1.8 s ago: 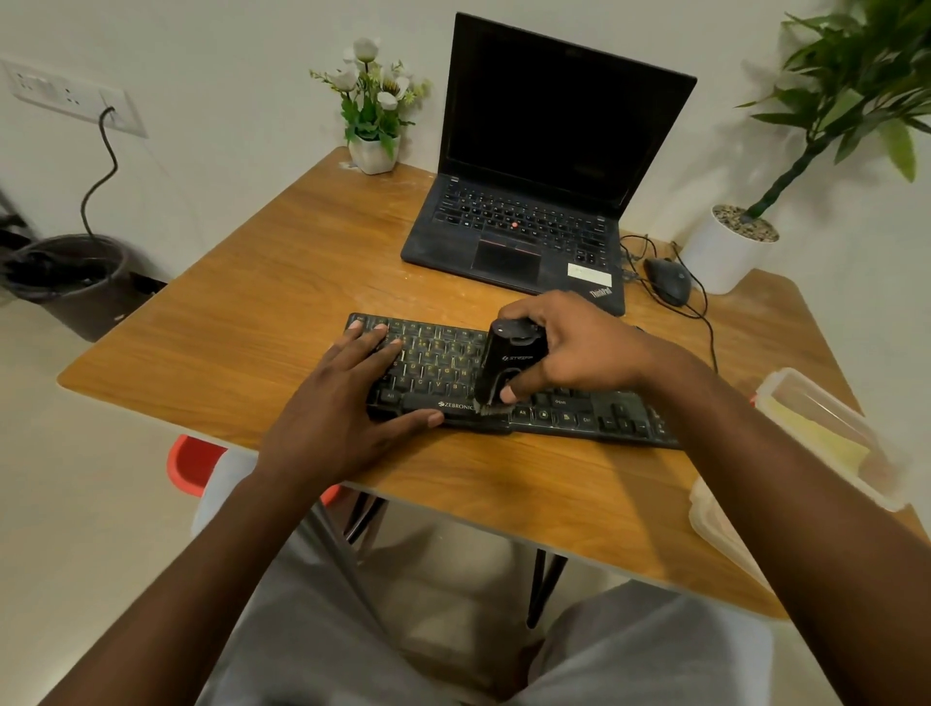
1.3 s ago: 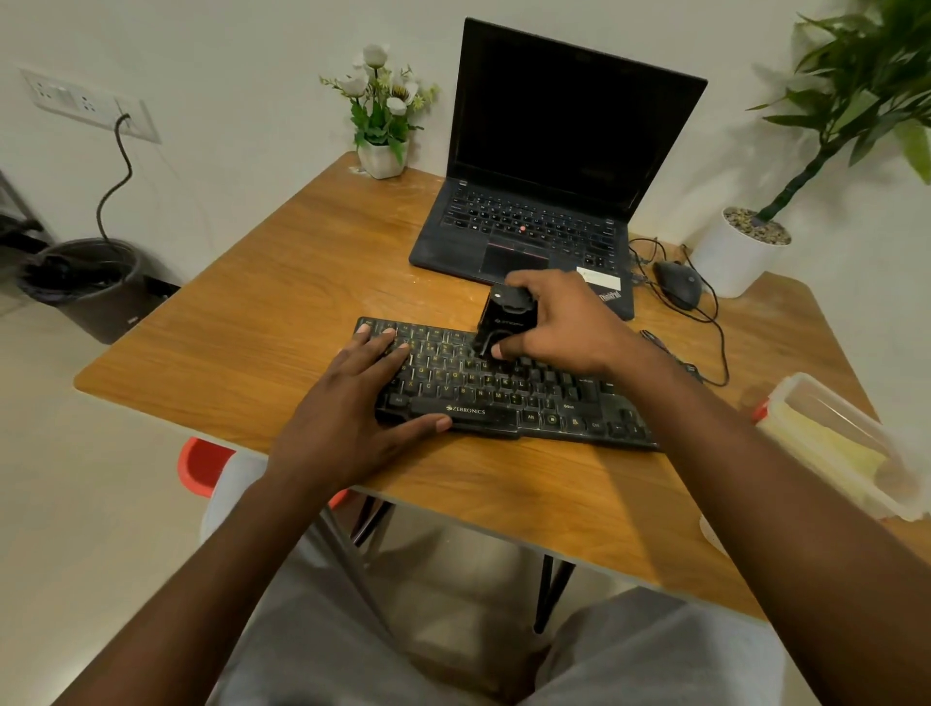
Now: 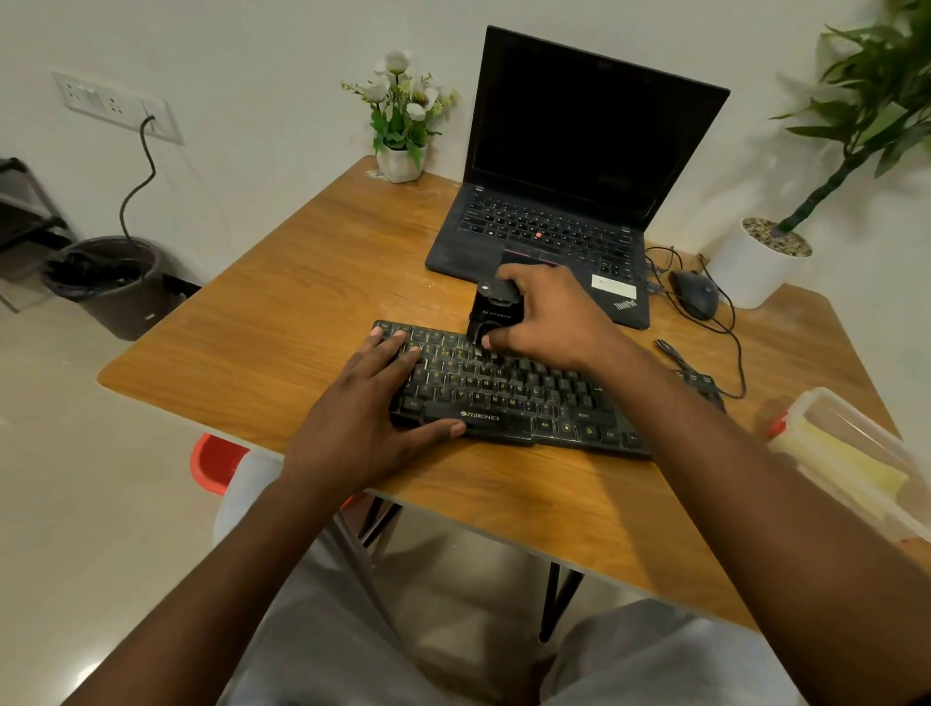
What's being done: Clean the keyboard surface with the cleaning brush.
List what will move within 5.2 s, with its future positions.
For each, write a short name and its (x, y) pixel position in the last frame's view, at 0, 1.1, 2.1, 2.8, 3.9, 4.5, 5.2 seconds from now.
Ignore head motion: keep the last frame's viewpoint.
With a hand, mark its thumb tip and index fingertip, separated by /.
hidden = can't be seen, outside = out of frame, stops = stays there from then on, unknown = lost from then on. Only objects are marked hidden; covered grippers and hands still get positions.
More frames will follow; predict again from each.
black cleaning brush: (493, 313) (486, 321) (458, 320) (435, 328) (433, 293) (406, 300) (394, 293)
left hand: (462, 421)/(417, 338) (464, 423)/(416, 336) (430, 419)/(364, 336) stops
right hand: (488, 344)/(495, 310) (476, 360)/(486, 321) (451, 356)/(457, 319) (432, 369)/(434, 329) (427, 332)/(432, 296) (403, 339)/(409, 303) (392, 325)/(396, 291)

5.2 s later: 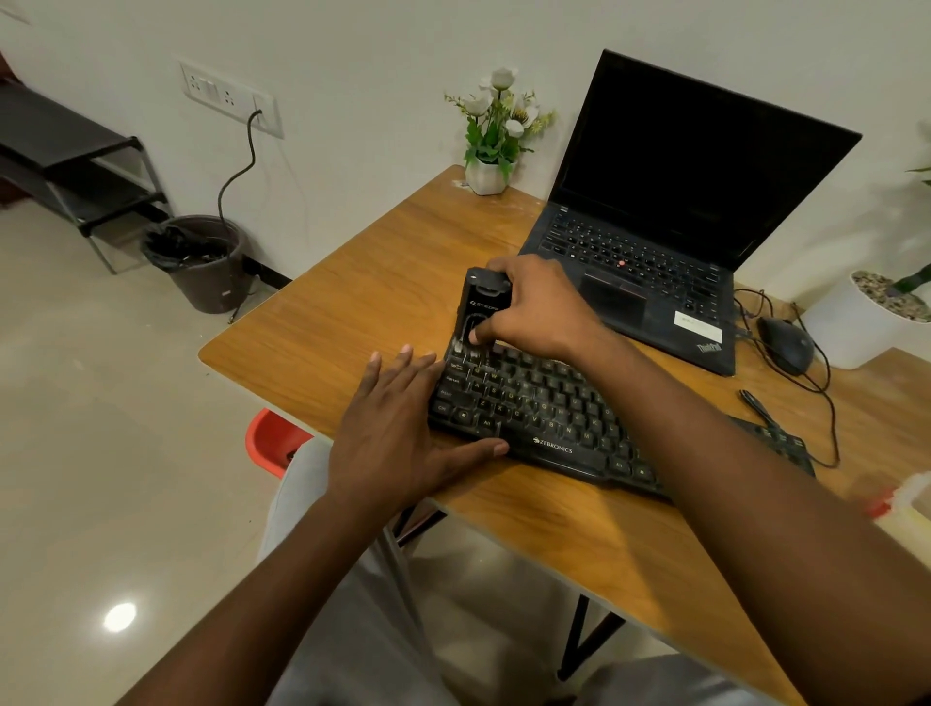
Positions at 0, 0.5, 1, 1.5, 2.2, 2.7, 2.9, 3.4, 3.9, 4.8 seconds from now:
black cleaning brush: (482, 309) (466, 356) (494, 346) (520, 353) (563, 393) (628, 426) (612, 423) (693, 437) (730, 464) (857, 547)
left hand: (505, 440)/(445, 352) (504, 437)/(447, 357) (503, 439)/(446, 355) (504, 440)/(445, 357) (504, 441)/(446, 357) (503, 442)/(443, 359) (504, 444)/(444, 359) (506, 445)/(445, 362) (506, 445)/(447, 361) (605, 468)/(577, 397)
right hand: (474, 340)/(484, 307) (462, 391)/(468, 351) (486, 380)/(495, 341) (509, 386)/(521, 347) (555, 429)/(560, 387) (614, 463)/(619, 418) (598, 462)/(610, 421) (673, 472)/(685, 431) (702, 491)/(727, 446) (826, 546)/(858, 514)

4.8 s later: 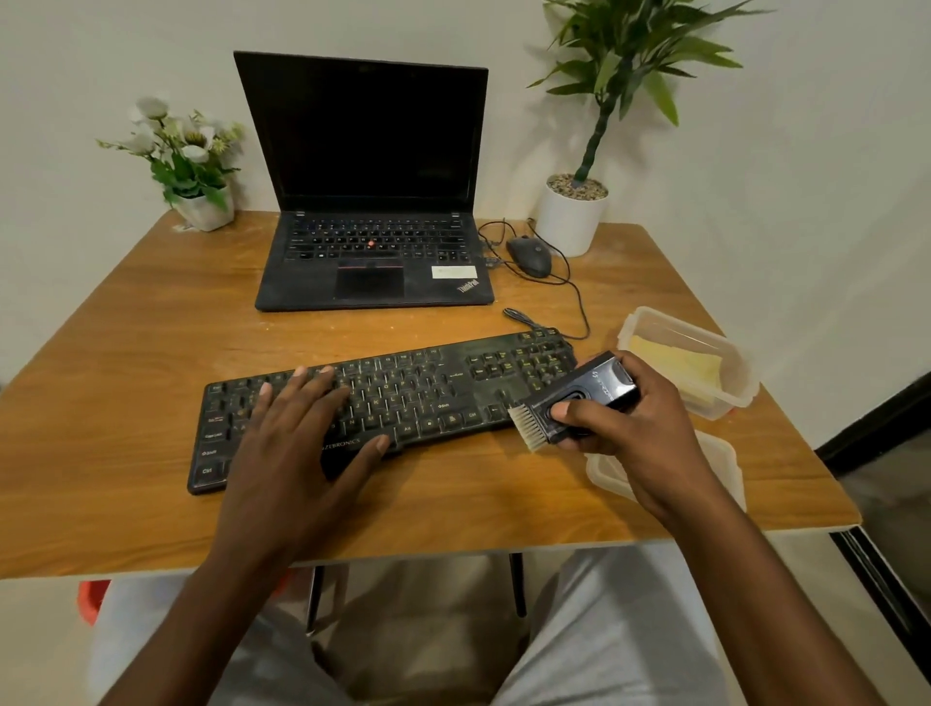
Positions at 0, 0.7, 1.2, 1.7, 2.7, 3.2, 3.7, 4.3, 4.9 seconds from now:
black cleaning brush: (577, 399) (571, 410) (569, 425) (556, 429) (552, 428) (557, 422) (549, 427) (548, 474) (534, 474)
right hand: (557, 411)/(573, 373) (548, 420)/(567, 381) (540, 431)/(587, 404) (533, 421)/(531, 402) (530, 424)/(531, 401) (535, 414)/(537, 396) (533, 427)/(531, 401) (519, 471)/(542, 454) (525, 450)/(523, 447)

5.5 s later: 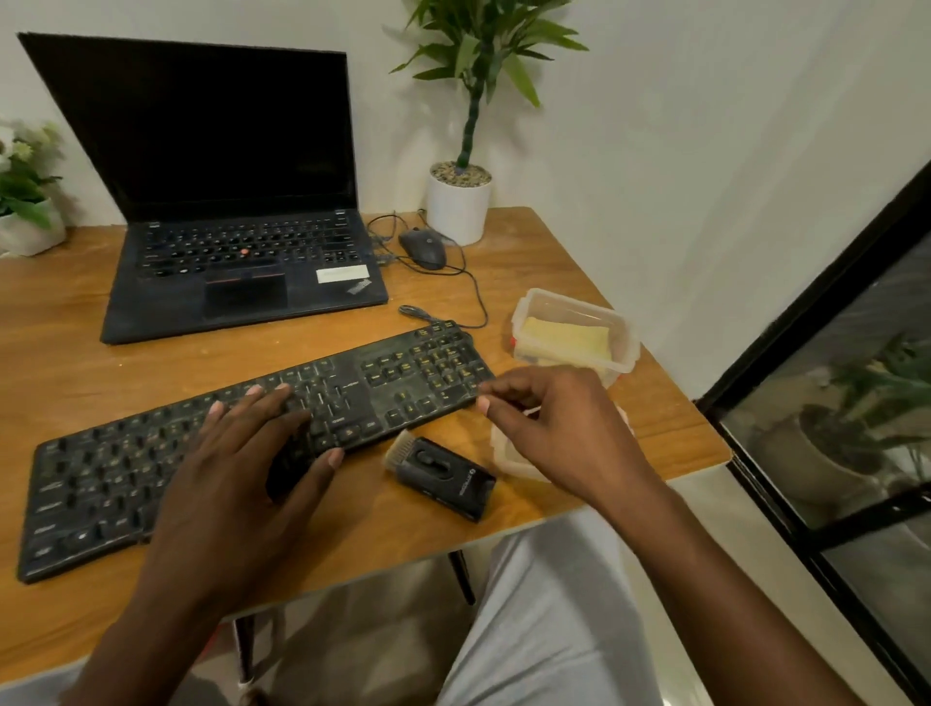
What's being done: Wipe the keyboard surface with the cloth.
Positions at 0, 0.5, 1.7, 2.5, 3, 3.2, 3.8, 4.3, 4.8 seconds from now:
yellow cloth: (564, 342) (564, 342) (578, 291) (257, 377) (13, 471) (22, 472) (240, 392) (66, 460) (248, 388)
left hand: (334, 463)/(309, 413) (493, 407)/(469, 357) (443, 408)/(420, 360) (85, 519)/(65, 477) (86, 546)/(50, 495) (98, 544)/(49, 501) (95, 545)/(41, 503) (102, 541)/(43, 503) (100, 539)/(24, 501)
right hand: (485, 397)/(479, 389) (573, 328)/(558, 310) (586, 285)/(580, 278) (287, 352)/(271, 337) (86, 476)/(11, 456) (105, 481)/(23, 464) (285, 365)/(246, 367) (143, 447)/(66, 441) (279, 364)/(242, 358)

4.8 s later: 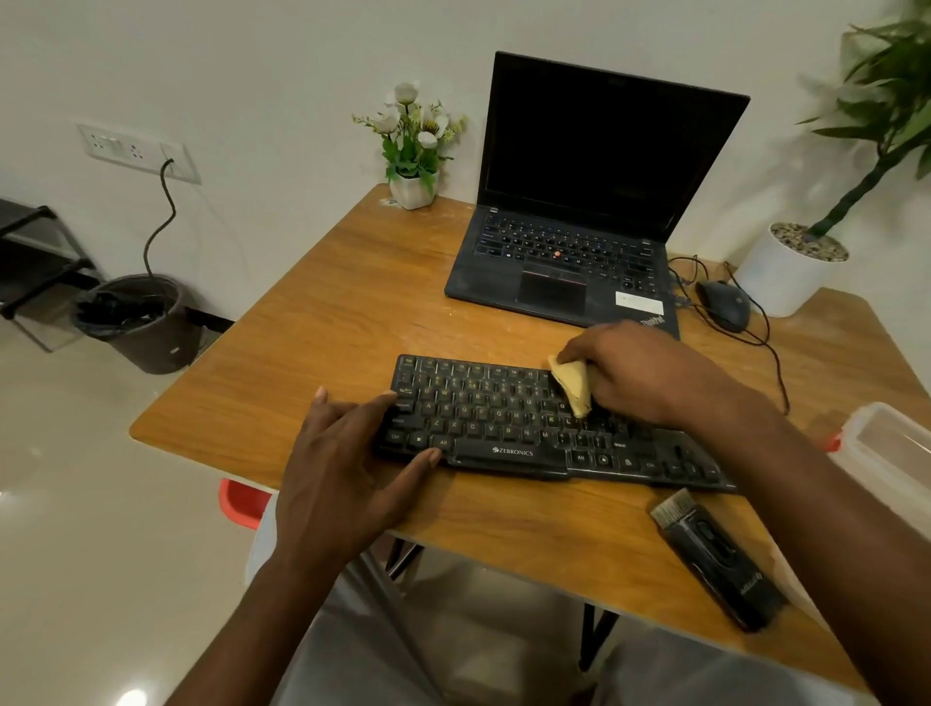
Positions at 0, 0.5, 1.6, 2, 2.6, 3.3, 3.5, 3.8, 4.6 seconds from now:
yellow cloth: (573, 384) (428, 404) (440, 438) (533, 435) (448, 463) (386, 470) (404, 472) (488, 481) (499, 435)
left hand: (433, 451)/(394, 396) (435, 452)/(381, 393) (438, 465)/(384, 408) (437, 466)/(394, 405) (399, 465)/(383, 407) (403, 475)/(390, 406) (405, 472)/(387, 412) (393, 471)/(383, 411) (441, 467)/(403, 409)
right hand: (586, 370)/(551, 350) (468, 417)/(424, 394) (482, 452)/(434, 446) (557, 421)/(520, 425) (472, 495)/(437, 447) (389, 492)/(386, 459) (417, 502)/(406, 464) (513, 499)/(485, 479) (511, 455)/(482, 405)

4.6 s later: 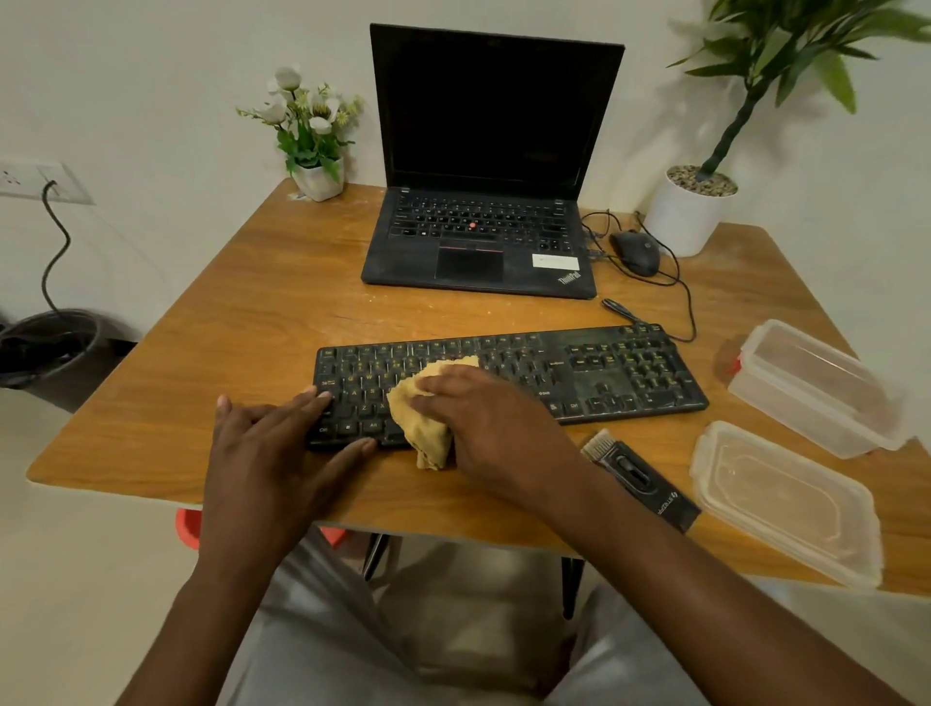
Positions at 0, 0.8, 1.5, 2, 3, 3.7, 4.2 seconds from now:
yellow cloth: (423, 410) (509, 370) (573, 372) (543, 352) (586, 341) (548, 343) (602, 382)
left hand: (367, 451)/(327, 402) (384, 444)/(351, 380) (440, 426)/(412, 380) (444, 433)/(413, 381) stops
right hand: (437, 427)/(403, 384) (541, 362)/(507, 336) (596, 386)/(557, 346) (560, 354)/(534, 325) (601, 348)/(587, 325) (575, 355)/(545, 333) (619, 397)/(582, 370)

